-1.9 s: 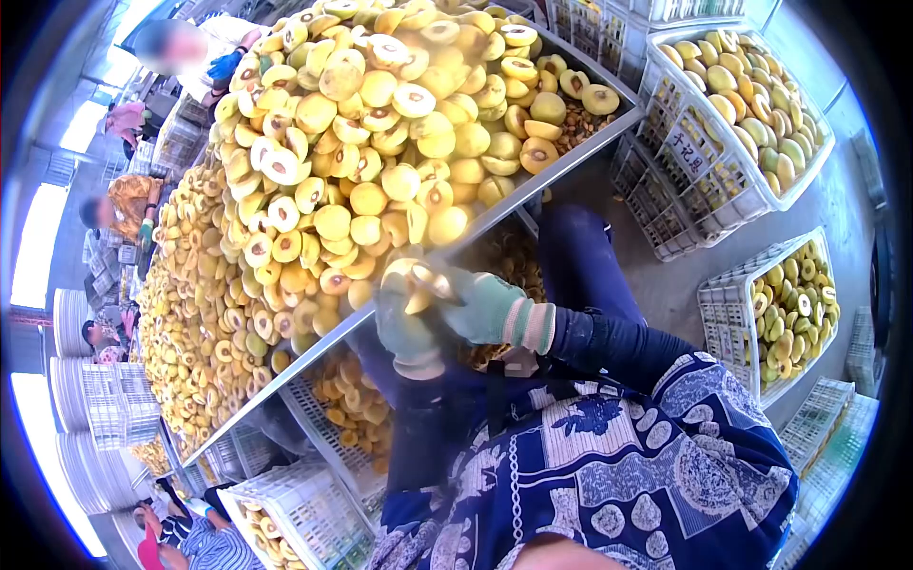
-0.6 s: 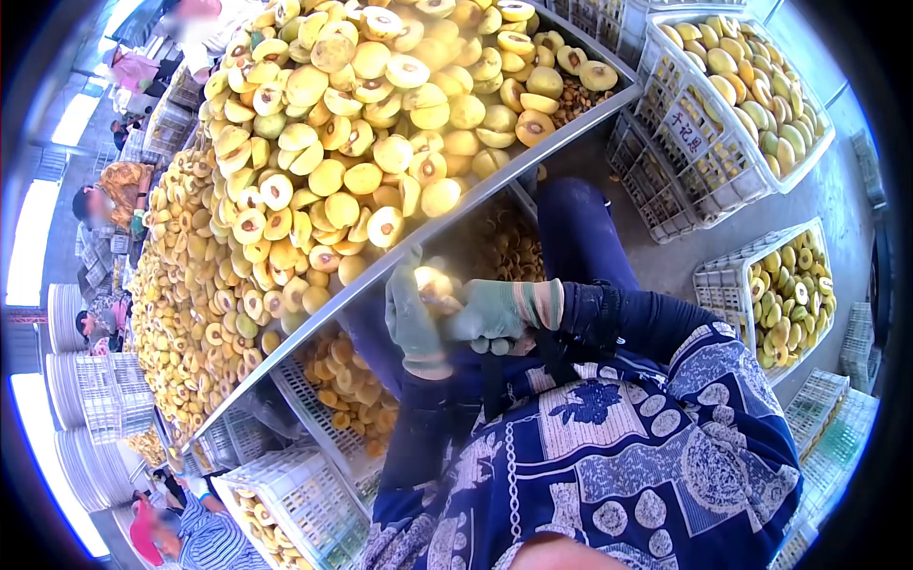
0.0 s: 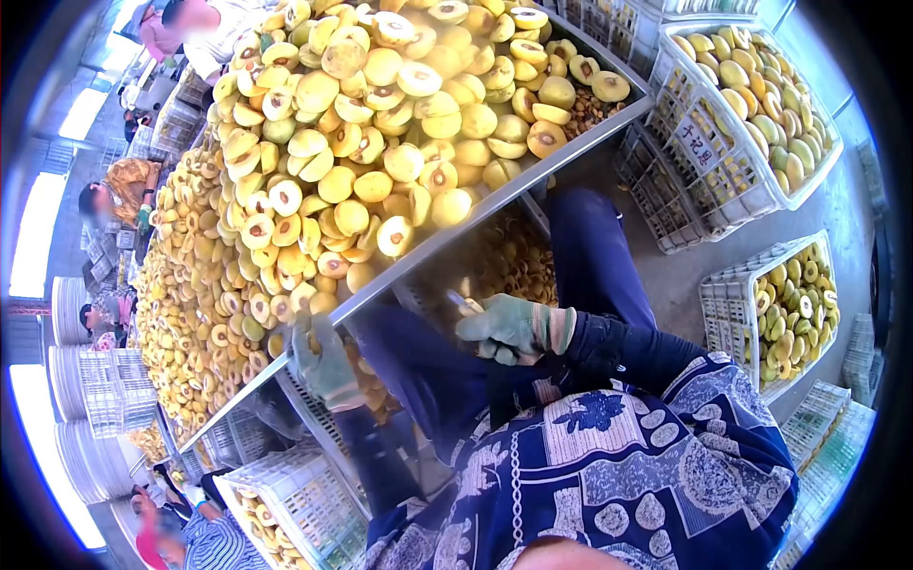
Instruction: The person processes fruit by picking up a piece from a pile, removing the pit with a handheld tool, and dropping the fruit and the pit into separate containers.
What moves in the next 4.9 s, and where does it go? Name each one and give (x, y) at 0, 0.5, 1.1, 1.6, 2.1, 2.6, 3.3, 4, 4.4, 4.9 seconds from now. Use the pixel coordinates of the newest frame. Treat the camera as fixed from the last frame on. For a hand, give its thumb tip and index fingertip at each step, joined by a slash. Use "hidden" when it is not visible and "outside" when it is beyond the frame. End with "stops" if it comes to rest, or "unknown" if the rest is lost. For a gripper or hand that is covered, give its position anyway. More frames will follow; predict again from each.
metal pitting tool: (465, 304) (471, 276) (444, 295) (449, 315) (454, 307) (461, 299) (460, 277) (455, 317) (457, 319) (460, 288)
yellow peach half: (395, 237) (394, 231) (426, 290) (432, 303) (391, 307) hidden hidden hidden hidden hidden
yellow peach half: hidden hidden hidden hidden hidden (352, 210) (429, 287) (437, 311) (430, 322) (435, 316)
left hand: (322, 316)/(307, 309) (397, 222)/(380, 208) (393, 272)/(395, 241) (399, 274)/(415, 258) (387, 282)/(370, 273) (373, 205)/(344, 214) (403, 294)/(416, 254) (394, 297)/(414, 270) (392, 299)/(415, 273) (424, 302)/(434, 281)
right hand: (458, 329)/(470, 346) (464, 300)/(468, 307) (439, 316)/(439, 286) (446, 339)/(457, 335) (458, 328)/(464, 359) (460, 325)/(467, 336) (439, 283)/(434, 283) (463, 339)/(456, 305) (449, 332)/(449, 332) (436, 299)/(441, 317)

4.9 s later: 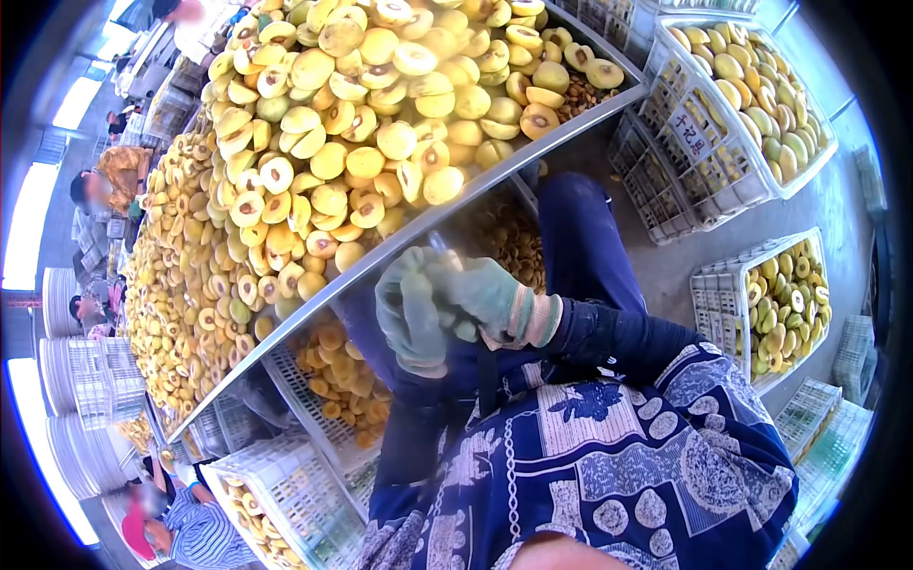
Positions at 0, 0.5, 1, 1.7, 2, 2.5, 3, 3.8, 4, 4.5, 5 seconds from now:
metal pitting tool: (451, 261) (448, 293) (458, 302) (456, 308) (457, 304) (443, 317) (444, 294) hidden hidden hidden (479, 275)
yellow peach half: (424, 290) (429, 285) (440, 294) (441, 299) (442, 300) (427, 301) hidden hidden hidden hidden hidden
left hand: (414, 275)/(424, 255) (383, 264)/(403, 245) (409, 254)/(436, 255) (405, 265)/(432, 265) (404, 267)/(431, 270) (383, 274)/(411, 269) (282, 354)/(285, 349) unknown
right hand: (426, 272)/(430, 291) (449, 309)/(442, 286) (471, 322)/(477, 330) (460, 335)/(477, 344) (464, 333)/(478, 341) (444, 334)/(453, 356) (435, 313)/(454, 327) (476, 286)/(482, 293) (497, 280)/(501, 288) (488, 276)/(486, 273) (466, 285)/(474, 294)

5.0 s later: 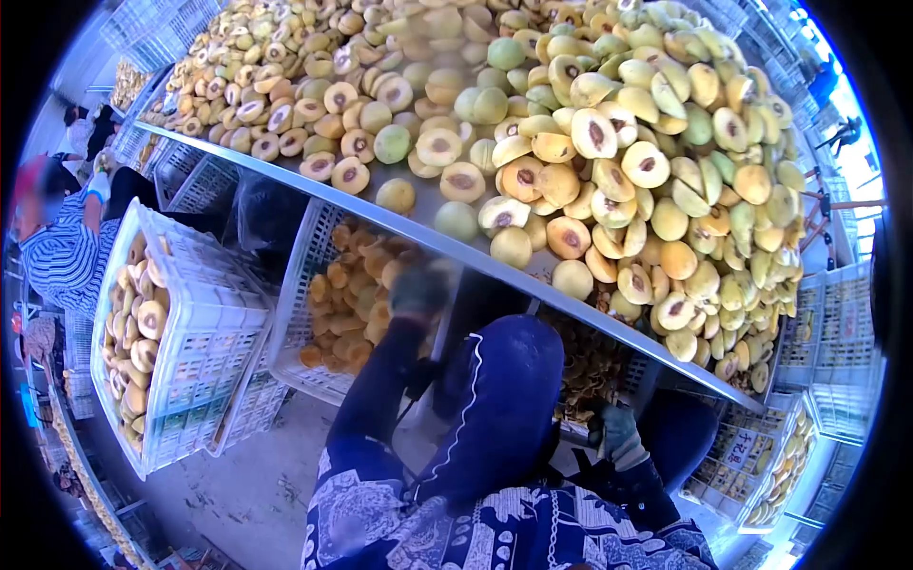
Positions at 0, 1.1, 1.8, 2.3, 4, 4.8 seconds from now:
metal pitting tool: (611, 403) (602, 402) (633, 403) (665, 388) (684, 435) (643, 403)
white plastic crate of pitted peaches: hidden (379, 328) (569, 461) stops
yellow peach half: hidden hidden (614, 203) (630, 298) (656, 385) hidden
yellow peach half: hidden hidden hidden hidden (677, 333) (555, 252)
right hand: (596, 399)/(588, 406) (586, 407)/(585, 420) (617, 406)/(612, 427) (654, 402)/(644, 399) (674, 444)/(663, 470) (633, 420)/(612, 423)

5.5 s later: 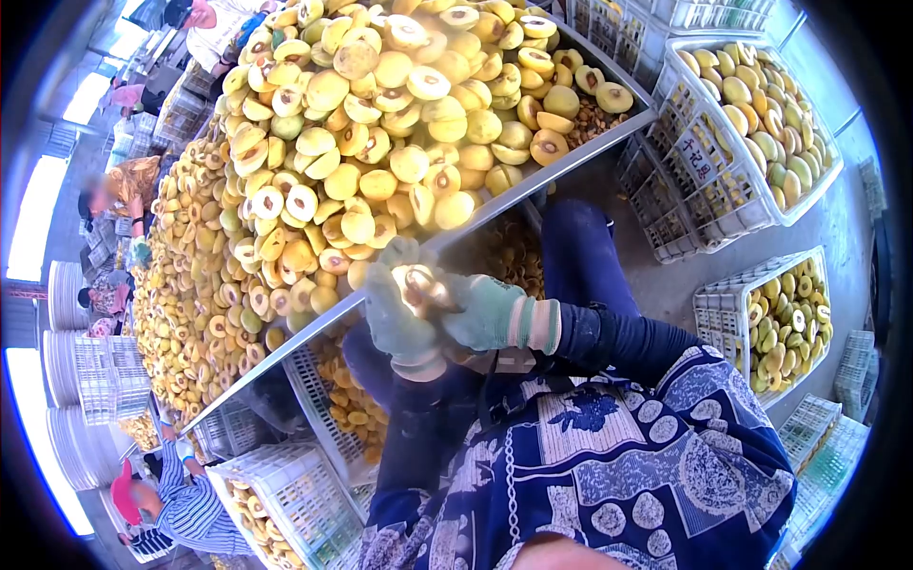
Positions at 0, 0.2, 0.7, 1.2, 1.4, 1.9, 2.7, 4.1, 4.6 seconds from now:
metal pitting tool: (439, 295) (439, 304) (441, 314) (455, 316) (453, 322) (442, 294) (412, 299) (435, 317) (435, 312)
yellow peach half: (415, 288) (416, 294) (420, 300) (441, 300) (443, 301) (333, 332) hidden hidden hidden
yellow peach half: hidden hidden hidden hidden hidden hidden (347, 284) (419, 306) (418, 300)
left hand: (379, 270)/(392, 240) (403, 272)/(391, 255) (377, 275)/(399, 260) (413, 263)/(434, 260) (410, 262)/(436, 259) (301, 307)/(311, 297) (320, 288)/(335, 254) (392, 278)/(412, 270) (391, 272)/(406, 259)
right hand: (427, 307)/(422, 283) (434, 327)/(428, 322) (443, 339)/(433, 338) (450, 346)/(471, 350) (457, 349)/(469, 363) (434, 315)/(440, 342) (407, 316)/(418, 323) (445, 345)/(449, 344) (448, 339)/(451, 334)

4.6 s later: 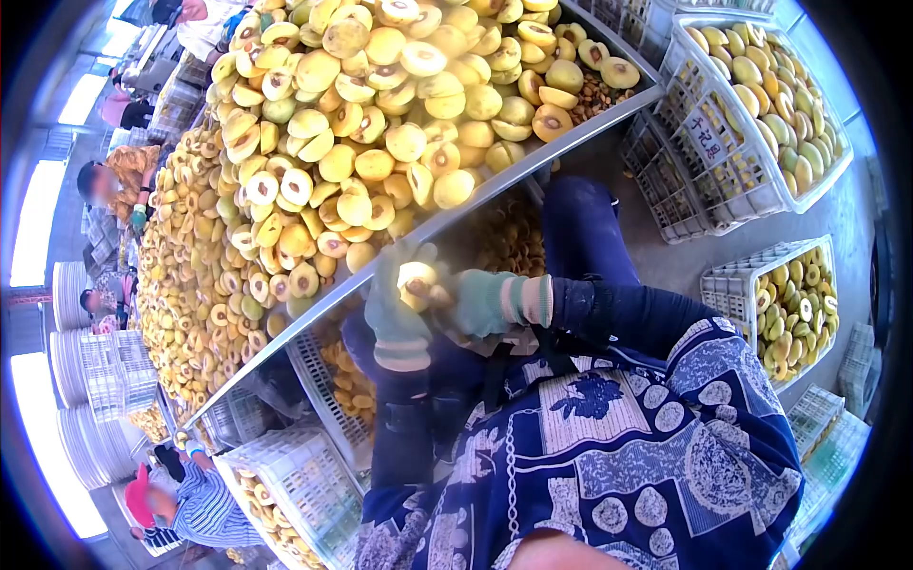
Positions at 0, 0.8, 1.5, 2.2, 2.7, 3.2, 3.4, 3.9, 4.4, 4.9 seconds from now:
metal pitting tool: (435, 295) (437, 306) (426, 303) (443, 283) (440, 287) (438, 247) (440, 270) (438, 282) (439, 295) (443, 302)
yellow peach half: (417, 284) (422, 284) (360, 292) hidden hidden hidden hidden hidden hidden hidden
greenish yellow peach half: (302, 281) (302, 281) (302, 281) (302, 281) (299, 275) (392, 266) (404, 267) (410, 286) (415, 294) (427, 294)
left hand: (388, 256)/(403, 241) (384, 262)/(406, 243) (356, 277)/(338, 256) (285, 319)/(293, 302) (308, 269)/(285, 274) (365, 260)/(383, 239) (376, 264)/(400, 233) (365, 277)/(389, 238) (383, 276)/(393, 255) (398, 265)/(413, 254)
right hand: (449, 323)/(452, 317) (446, 339)/(458, 344) (428, 324)/(439, 348) (449, 294)/(459, 281) (441, 304)/(451, 293) (433, 263)/(426, 243) (434, 289)/(433, 263) (438, 304)/(432, 269) (436, 315)/(434, 293) (440, 331)/(455, 336)

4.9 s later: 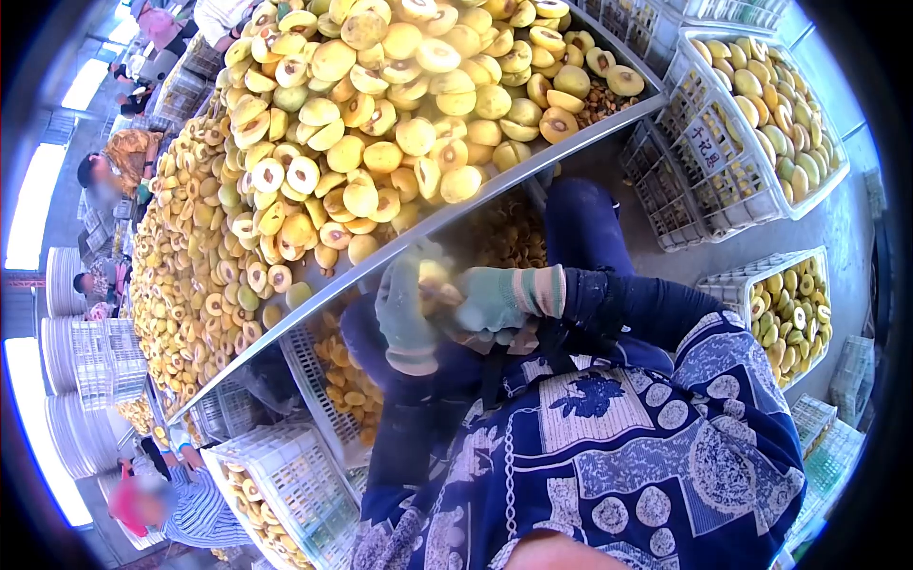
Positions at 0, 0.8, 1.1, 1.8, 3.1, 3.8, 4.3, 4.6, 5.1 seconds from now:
metal pitting tool: (448, 294) (444, 299) (435, 297) (453, 238) (449, 242) (454, 248) (460, 253) (444, 276) (437, 289)
yellow peach half: hidden hidden hidden hidden (401, 272) (401, 268) (401, 266) (419, 270) (421, 281)
left hand: (406, 253)/(420, 243) (404, 254)/(422, 234) (419, 263)/(409, 241) (300, 273)/(275, 260) (369, 267)/(380, 227) (407, 261)/(409, 243) (369, 258)/(365, 231) (372, 258)/(382, 222) (382, 259)/(392, 234)
right hand: (444, 321)/(458, 328) (440, 318)/(449, 340) (438, 304)/(436, 334) (440, 249)/(441, 268) (431, 261)/(429, 253) (437, 261)/(427, 249) (440, 267)/(440, 270) (434, 298)/(431, 279) (431, 307)/(428, 296)

